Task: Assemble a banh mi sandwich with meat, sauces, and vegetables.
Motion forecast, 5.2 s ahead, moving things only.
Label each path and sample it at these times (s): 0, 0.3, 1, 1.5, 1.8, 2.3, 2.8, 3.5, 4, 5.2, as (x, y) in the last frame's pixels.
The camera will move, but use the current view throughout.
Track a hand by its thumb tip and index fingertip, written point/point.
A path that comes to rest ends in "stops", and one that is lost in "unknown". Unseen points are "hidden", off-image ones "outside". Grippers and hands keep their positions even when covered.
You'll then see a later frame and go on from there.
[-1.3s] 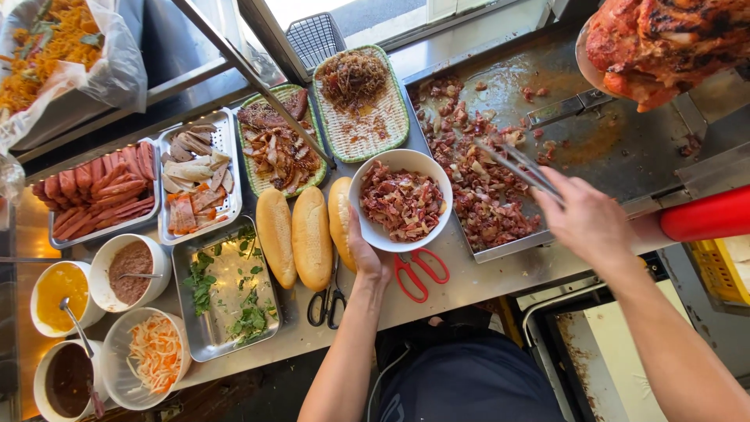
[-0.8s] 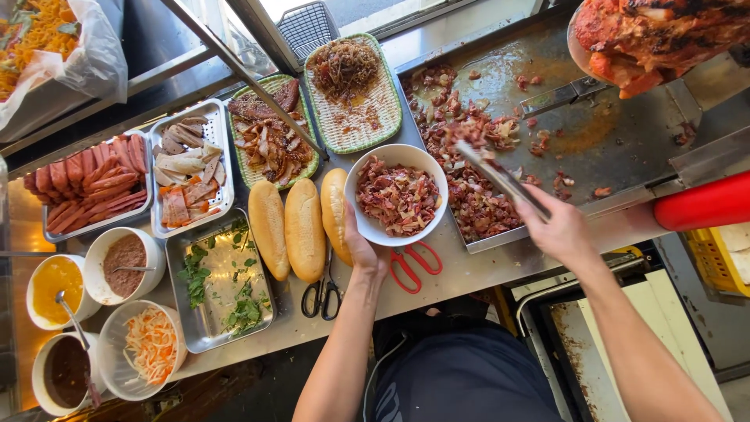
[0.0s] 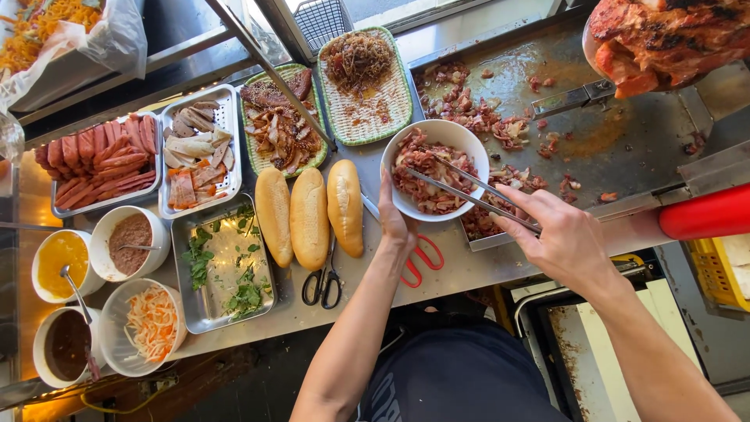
white bowl of chopped meat: (435, 171) (428, 172) (400, 191) (423, 180) (446, 180) (436, 185) (434, 190) (427, 195) (402, 192) (392, 196)
metal tongs: (471, 190) (493, 206) (508, 214) (543, 176) (488, 192) (496, 202) (493, 201) (517, 190) (519, 214) (514, 173)
left hand: (383, 172)/(399, 156) (376, 174)/(391, 158) (349, 197)/(370, 181) (374, 184)/(389, 167) (390, 181)/(405, 164) (379, 185)/(401, 168) (376, 188)/(399, 171) (373, 192)/(395, 177) (352, 196)/(372, 179) (342, 203)/(362, 183)
right hand: (505, 218)/(507, 182) (524, 236)/(521, 196) (532, 235)/(531, 222) (571, 205)/(569, 183) (520, 214)/(518, 179) (525, 227)/(523, 191) (519, 235)/(518, 197) (532, 228)/(534, 196) (546, 240)/(554, 215) (519, 206)/(530, 179)

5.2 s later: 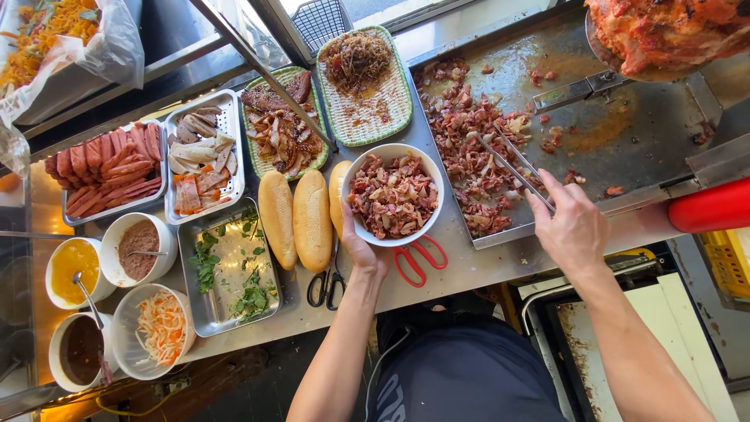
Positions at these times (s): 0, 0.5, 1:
white bowl of chopped meat: (393, 195) (407, 178) (400, 171)
metal tongs: (516, 168) (492, 171) (487, 150)
left hand: (342, 203)/(362, 182) (366, 188)/(383, 172) (357, 181)/(369, 180)
right hand: (522, 201)/(532, 173) (502, 197)/(513, 170) (499, 176)/(512, 150)

